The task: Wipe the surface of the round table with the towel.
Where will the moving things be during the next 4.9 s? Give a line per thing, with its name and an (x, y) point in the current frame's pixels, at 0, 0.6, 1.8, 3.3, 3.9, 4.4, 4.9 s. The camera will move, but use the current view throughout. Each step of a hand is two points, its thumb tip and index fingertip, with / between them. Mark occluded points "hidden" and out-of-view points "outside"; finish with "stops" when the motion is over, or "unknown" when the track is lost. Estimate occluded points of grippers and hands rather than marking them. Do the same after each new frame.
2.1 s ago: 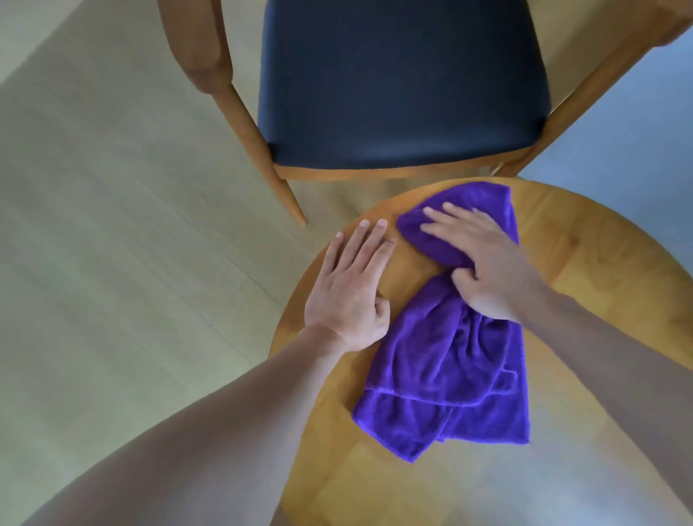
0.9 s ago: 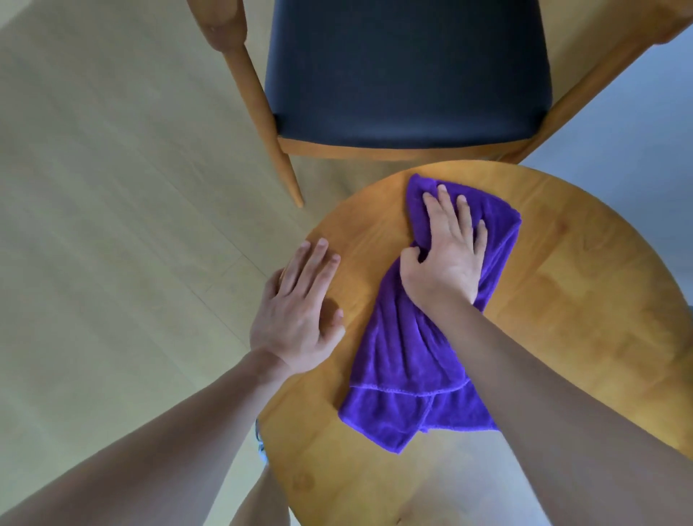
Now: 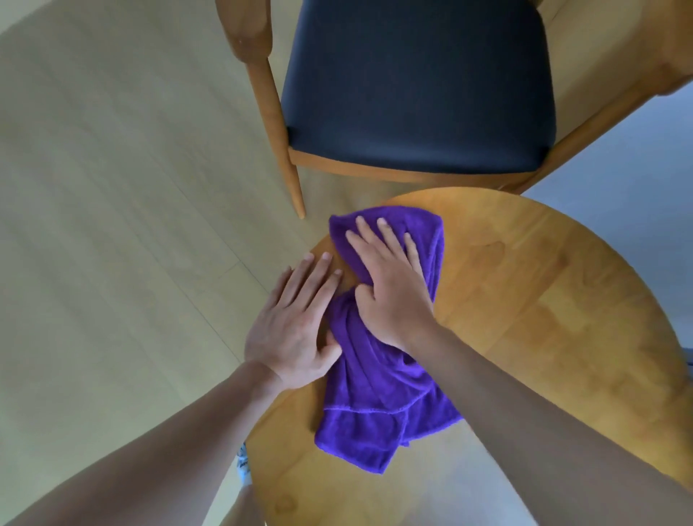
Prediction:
purple towel: (379, 349) (396, 359) (394, 352) (352, 427) (300, 466) (283, 446) (334, 421)
left hand: (330, 334)/(333, 272) (319, 327)/(332, 270) (317, 324)/(333, 267) (291, 223)/(345, 218) unknown
right hand: (365, 282)/(350, 230) (380, 305)/(348, 243) (393, 290)/(363, 240) (350, 350)/(340, 291) (307, 394)/(288, 345) (300, 379)/(285, 333) (277, 352)/(315, 316)

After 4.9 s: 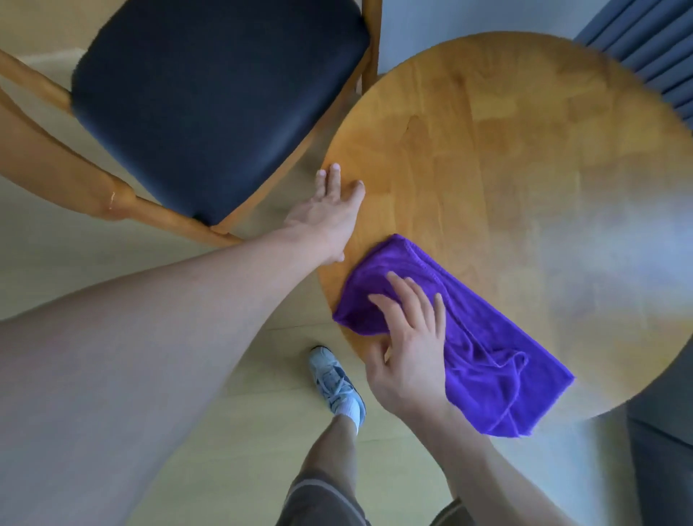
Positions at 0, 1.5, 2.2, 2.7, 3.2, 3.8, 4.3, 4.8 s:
purple towel: (457, 336) (461, 305) (480, 302) (454, 306) (451, 300) (481, 319) (490, 304) (544, 286)
left hand: (332, 251)/(352, 177) (343, 264)/(392, 198) (357, 318)/(414, 227) stops
right hand: (380, 345)/(371, 300) (390, 362)/(412, 311) (433, 363)/(446, 308) (413, 378)/(405, 317) (381, 359)/(390, 298) (394, 363)/(416, 306) (400, 329)/(432, 283) (466, 318)/(493, 281)

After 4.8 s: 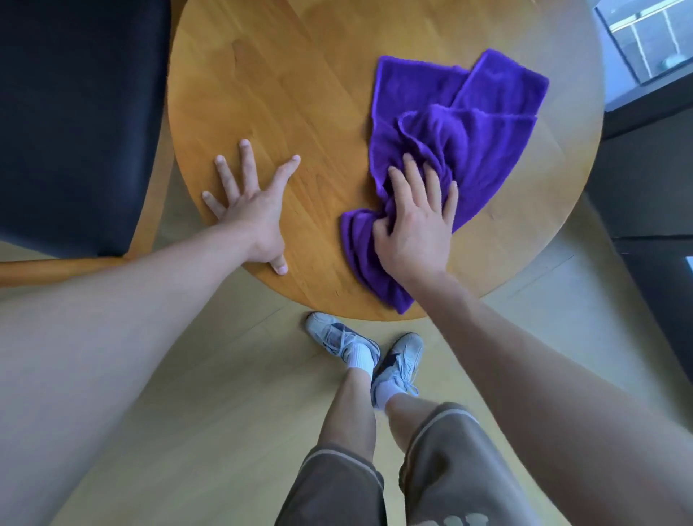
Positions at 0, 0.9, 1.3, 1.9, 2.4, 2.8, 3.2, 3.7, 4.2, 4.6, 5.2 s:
purple towel: (439, 152) (424, 192) (444, 176) (392, 184) (387, 196) (447, 158) (435, 166) (425, 183) (477, 182) (466, 137) (473, 135)
left hand: (287, 274)/(294, 157) (289, 277)/(293, 156) (287, 275)/(296, 156) (285, 276)/(293, 155) (288, 277)/(297, 153) (284, 275)/(295, 152) (375, 296)/(381, 176) (374, 286)/(376, 179) (353, 270)/(371, 169) (383, 295)/(371, 170) (384, 293)/(372, 167)
right hand: (385, 220)/(396, 172) (371, 274)/(363, 230) (432, 213)/(449, 155) (396, 254)/(379, 210) (370, 277)/(362, 223) (401, 220)/(429, 174) (445, 232)/(436, 188) (415, 267)/(405, 217) (401, 234)/(428, 190) (459, 216)/(460, 165) (475, 210)/(477, 160)

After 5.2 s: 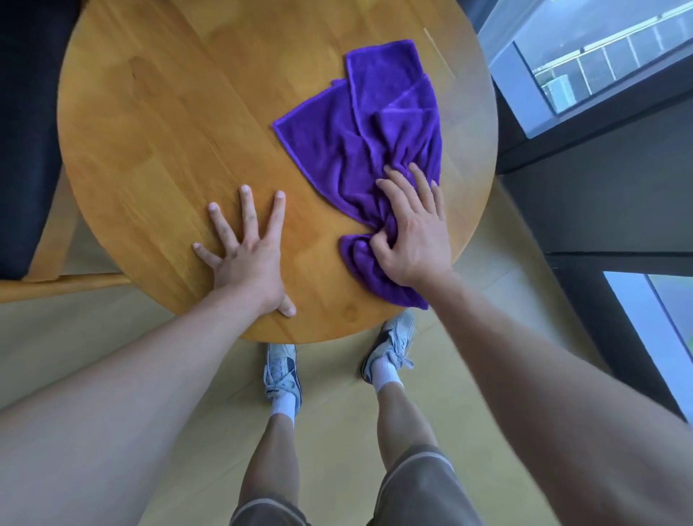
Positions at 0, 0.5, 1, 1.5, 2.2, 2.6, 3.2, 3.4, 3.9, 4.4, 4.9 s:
purple towel: (377, 161) (356, 181) (381, 204) (423, 178) (431, 115) (398, 141) (400, 128) (389, 128) (373, 113) (366, 94) (377, 69)
left hand: (295, 316)/(278, 190) (298, 317)/(281, 189) (296, 319)/(283, 189) (356, 283)/(349, 157) (373, 297)/(365, 158) (367, 298)/(352, 176) (366, 292)/(360, 168) (364, 284)/(346, 186) (302, 220)/(292, 157) (294, 215)/(290, 158) (293, 208)/(290, 158)
right hand: (382, 233)/(384, 184) (379, 259)/(351, 211) (350, 282)/(345, 226) (380, 250)/(403, 202) (417, 190)/(423, 142) (419, 225)/(390, 178) (388, 185)/(399, 140) (368, 197)/(370, 149) (344, 173)/(368, 129) (327, 155)/(358, 112) (353, 121)/(382, 81)

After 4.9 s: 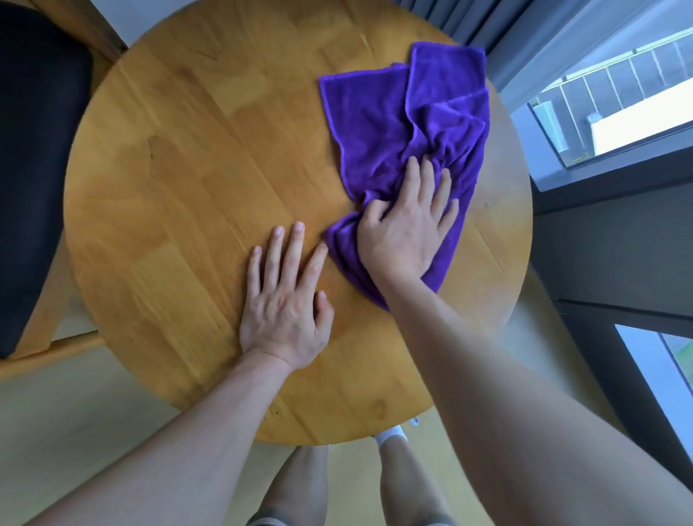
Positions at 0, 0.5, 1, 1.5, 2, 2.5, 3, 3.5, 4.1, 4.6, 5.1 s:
purple towel: (412, 154) (416, 172) (456, 114) (467, 111) (480, 136) (469, 211) (457, 123) (442, 105) (450, 145) (444, 146) (423, 119)
left hand: (318, 294)/(315, 240) (320, 295)/(319, 237) (392, 216)/(373, 167) (395, 219)/(370, 166) (392, 214)/(370, 162) (394, 217)/(370, 164) (393, 220)/(370, 165) (396, 217)/(370, 164) (398, 215)/(371, 165) (397, 219)/(371, 172) (398, 216)/(372, 164)
right hand: (385, 205)/(415, 163) (436, 213)/(431, 159) (440, 175)/(448, 114) (471, 146)/(482, 94) (456, 176)/(473, 121) (455, 287)/(461, 227) (446, 190)/(450, 135) (441, 167)/(425, 113) (457, 215)/(437, 161) (455, 220)/(444, 167) (429, 155)/(412, 88)

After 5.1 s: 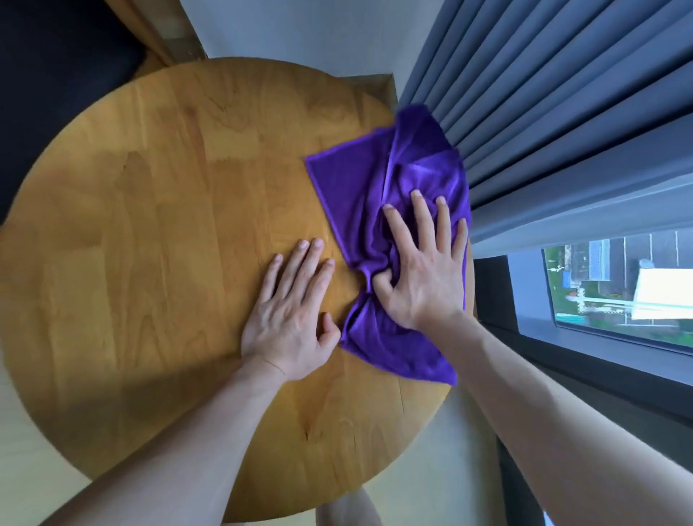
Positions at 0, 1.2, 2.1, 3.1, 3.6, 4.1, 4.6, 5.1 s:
purple towel: (390, 239) (341, 226) (332, 241) (324, 212) (223, 192) (299, 157) (225, 145) (167, 176)
left hand: (324, 318)/(324, 258) (273, 275)/(272, 218) (269, 271)/(269, 224) (153, 232)/(146, 173) (129, 247)/(115, 180) (129, 241)/(116, 180) (126, 238)/(115, 177) (121, 241)/(110, 181)
right hand: (381, 274)/(391, 207) (333, 280)/(338, 219) (344, 258)/(336, 197) (328, 223)/(332, 165) (212, 193)/(243, 139) (291, 132)/(319, 83) (229, 138)/(221, 81) (184, 186)/(147, 131)

